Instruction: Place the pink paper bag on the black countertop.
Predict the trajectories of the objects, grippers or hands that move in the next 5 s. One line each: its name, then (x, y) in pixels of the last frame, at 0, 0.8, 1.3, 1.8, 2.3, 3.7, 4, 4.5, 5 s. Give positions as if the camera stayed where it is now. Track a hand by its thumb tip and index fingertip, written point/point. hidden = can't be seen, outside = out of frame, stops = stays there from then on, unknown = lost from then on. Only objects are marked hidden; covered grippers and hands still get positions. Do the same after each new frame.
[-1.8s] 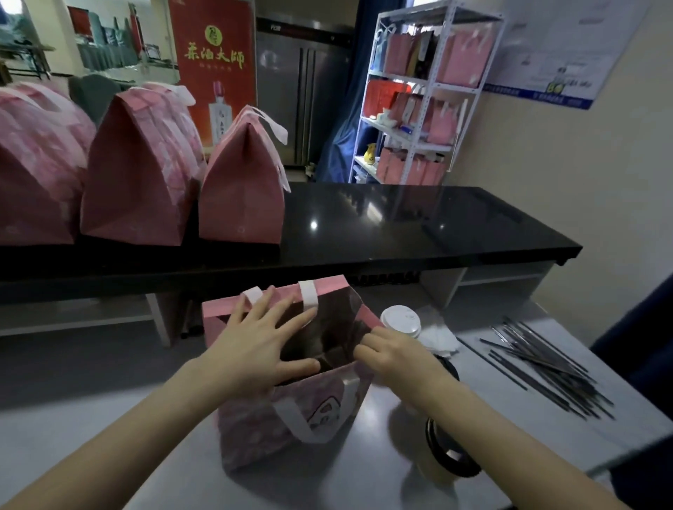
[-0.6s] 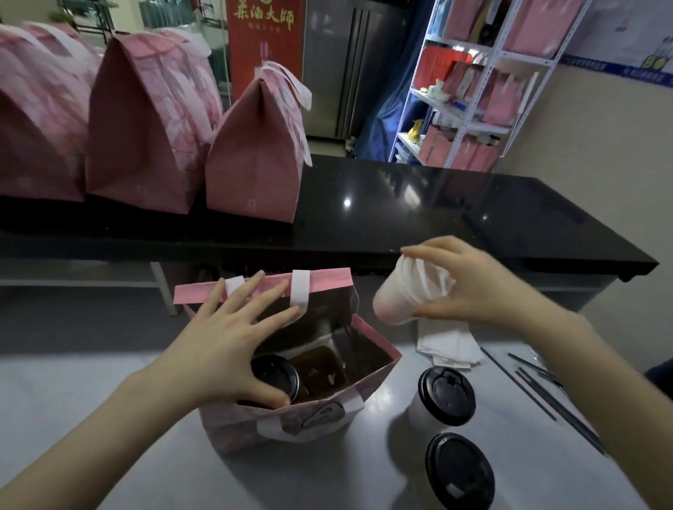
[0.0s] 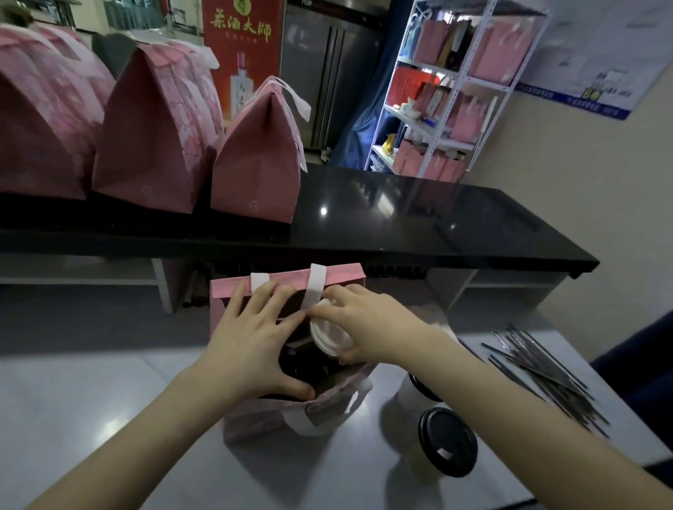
pink paper bag with white handles: (292, 368) (303, 366) (300, 363) (296, 361) (297, 361) (259, 353) stops
paper cup with white lid: (330, 330) (319, 363) (316, 354) (301, 352) hidden hidden hidden hidden (348, 329)
white tissue: (434, 324) (434, 324) (434, 324) (434, 324) (434, 324) (438, 324) (438, 324) (458, 302) (405, 248)
left hand: (315, 391)/(312, 298) (317, 409)/(293, 298) (321, 401)/(298, 295) (317, 372)/(294, 287) (314, 350)/(308, 294) (428, 333)/(436, 320) (429, 326)/(438, 314) (444, 294)/(450, 287) (394, 243)/(400, 230)
right hand: (337, 352)/(306, 305) (329, 381)/(313, 335) (321, 373)/(314, 330) (299, 369)/(292, 322) (374, 340)/(366, 332) (429, 332)/(442, 332) (439, 335)/(440, 331) (463, 306)/(465, 293) (410, 246)/(408, 234)

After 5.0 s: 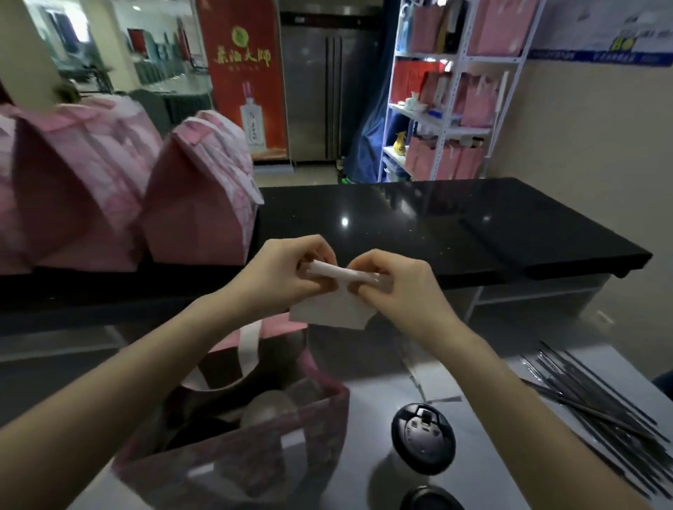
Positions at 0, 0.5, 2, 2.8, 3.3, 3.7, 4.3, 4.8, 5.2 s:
pink paper bag with white handles: (242, 426) (279, 424) (303, 405) (303, 405) (303, 405) (303, 405) (275, 409) (273, 395) (264, 387)
white tissue: (339, 297) (185, 417) hidden hidden hidden hidden hidden hidden hidden
wrapped black straw: hidden hidden (547, 392) (562, 398) (456, 334) (231, 359) (248, 382) hidden hidden
left hand: (334, 287)/(334, 273) (186, 442)/(210, 346) (543, 402)/(545, 386) (567, 389)/(561, 386) (452, 341)/(457, 330) (174, 388)/(190, 368) (134, 455)/(155, 391) (172, 423)/(163, 353) (174, 372)/(159, 303)
right hand: (355, 289)/(347, 276) (248, 386)/(230, 385) (575, 429)/(577, 398) (603, 397)/(597, 394) (515, 335)/(495, 325) (286, 347)/(262, 341) (294, 370)/(266, 371) (252, 370)/(251, 323) (292, 368)/(260, 304)

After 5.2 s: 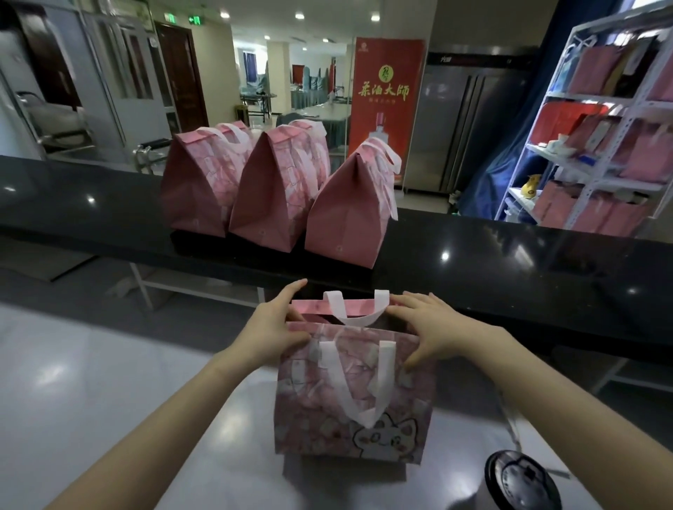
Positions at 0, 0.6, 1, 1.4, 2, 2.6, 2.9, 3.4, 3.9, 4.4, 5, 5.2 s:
pink paper bag with white handles: (352, 384) (354, 378) (350, 392) (347, 401) (348, 405) (348, 417) (348, 420) (345, 408) (336, 407) (326, 396) (154, 411) (71, 376)
left hand: (307, 338)/(308, 280) (311, 327)/(313, 283) (296, 332)/(301, 325) (295, 360)/(298, 345) (298, 349)/(311, 342) (335, 357)/(342, 354) (345, 360)/(346, 351) (279, 370)/(277, 368) (300, 443)/(299, 424) (285, 494)/(279, 410) outside/(62, 481) (16, 505)/outside
right hand: (399, 368)/(380, 304) (403, 344)/(384, 297) (408, 341)/(407, 325) (407, 364)/(400, 349) (399, 350)/(389, 333) (369, 358)/(358, 356) (348, 362)/(344, 359) (404, 354)/(395, 353) (396, 396)/(389, 383) (292, 500)/(353, 425) outside/(185, 447) (88, 486)/(107, 398)

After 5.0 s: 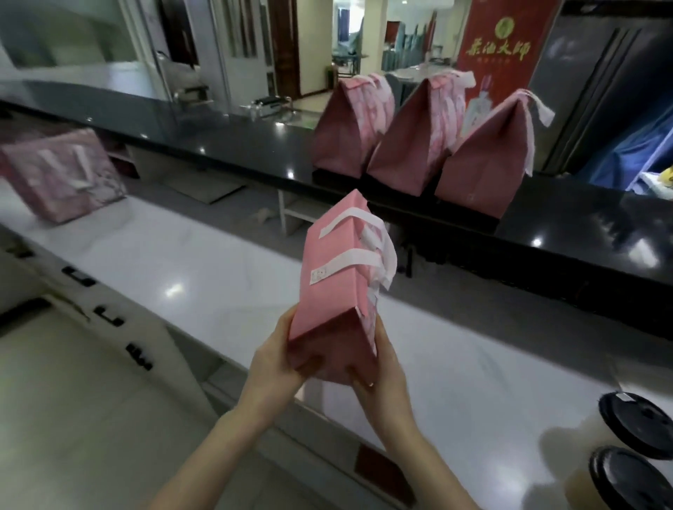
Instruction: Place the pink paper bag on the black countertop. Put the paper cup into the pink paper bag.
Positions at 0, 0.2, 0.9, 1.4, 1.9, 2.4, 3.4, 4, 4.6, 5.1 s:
pink paper bag with white handles: (339, 289) (288, 251) (205, 139) (273, 116) (296, 116) stops
pink paper bag with cat print: (63, 175) (63, 175) (63, 175) (63, 175) (63, 175) (63, 175) (51, 164) (145, 182) (321, 318) (448, 313)
left hand: (320, 362)/(308, 306) (272, 318)/(254, 265) (189, 184)/(171, 136) (257, 144)/(253, 110) (281, 138)/(276, 113) (184, 149)/(186, 146) (34, 156)/(28, 150) (114, 170)/(108, 162) (292, 271)/(287, 264) (414, 274)/(420, 269)
right hand: (347, 365)/(371, 311) (304, 323)/(322, 268) (212, 191)/(219, 142) (271, 151)/(288, 114) (297, 145)/(308, 114) (210, 130)/(203, 113) (76, 143)/(70, 145) (156, 174)/(150, 171) (338, 334)/(328, 305) (494, 329)/(482, 306)

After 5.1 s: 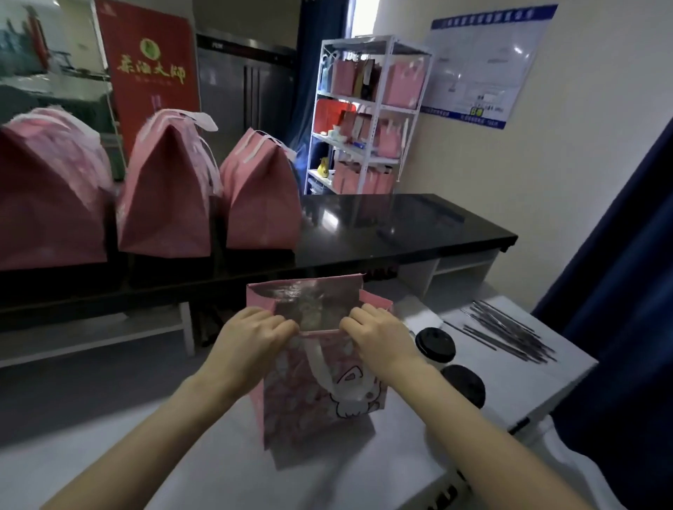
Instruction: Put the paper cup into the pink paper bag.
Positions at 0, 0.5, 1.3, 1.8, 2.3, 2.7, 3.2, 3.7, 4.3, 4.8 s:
pink paper bag with cat print: (321, 363) (384, 356) (448, 367) (410, 353) (393, 361) (430, 382) (443, 385) (426, 380) (418, 369) (437, 368)
brown paper cup with black lid: (461, 391) (461, 391) (463, 399) (448, 325) (371, 307) (355, 381) (331, 406) (341, 418) hidden hidden
left hand: (277, 351)/(284, 343) (320, 348)/(320, 344) (344, 357)/(333, 358) (301, 317)/(300, 299) (337, 374)/(299, 301) (350, 429)/(313, 327) (372, 444)/(331, 336) (344, 430)/(331, 322) (368, 386)/(361, 307) (397, 375)/(367, 307)
right hand: (369, 353)/(353, 341) (374, 332)/(362, 316) (468, 417)/(437, 380) (457, 341)/(427, 298) (380, 317)/(343, 268) (365, 394)/(328, 353) (342, 414)/(305, 383) (339, 412)/(311, 408) (402, 378)/(388, 363) (447, 327)/(438, 313)

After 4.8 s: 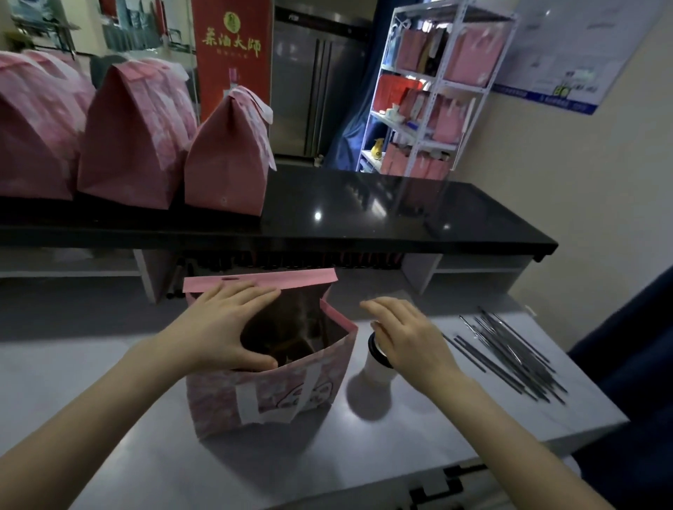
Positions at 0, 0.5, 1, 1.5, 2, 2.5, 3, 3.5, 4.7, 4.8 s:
pink paper bag with cat print: (271, 358) (260, 352) (275, 355) (276, 362) (282, 361) (282, 364) (270, 355) (278, 362) (203, 359) (203, 359)
white paper cup with black lid: (380, 360) (379, 355) (362, 272) (289, 349) (282, 370) (281, 363) (265, 343) hidden hidden hidden
left hand: (278, 361)/(282, 282) (262, 364)/(249, 282) (281, 386)/(262, 292) (274, 399)/(254, 297) (256, 387)/(255, 287) (248, 384)/(257, 284) (244, 342)/(246, 269) (245, 341)/(250, 279) (422, 281)/(417, 274) (421, 292)/(418, 284)
right hand: (375, 324)/(368, 306) (382, 369)/(371, 329) (371, 292)/(345, 233) (292, 366)/(266, 325) (300, 372)/(274, 337) (291, 367)/(273, 332) (266, 353)/(254, 317) (309, 346)/(303, 328) (420, 301)/(414, 296) (425, 306)/(418, 300)

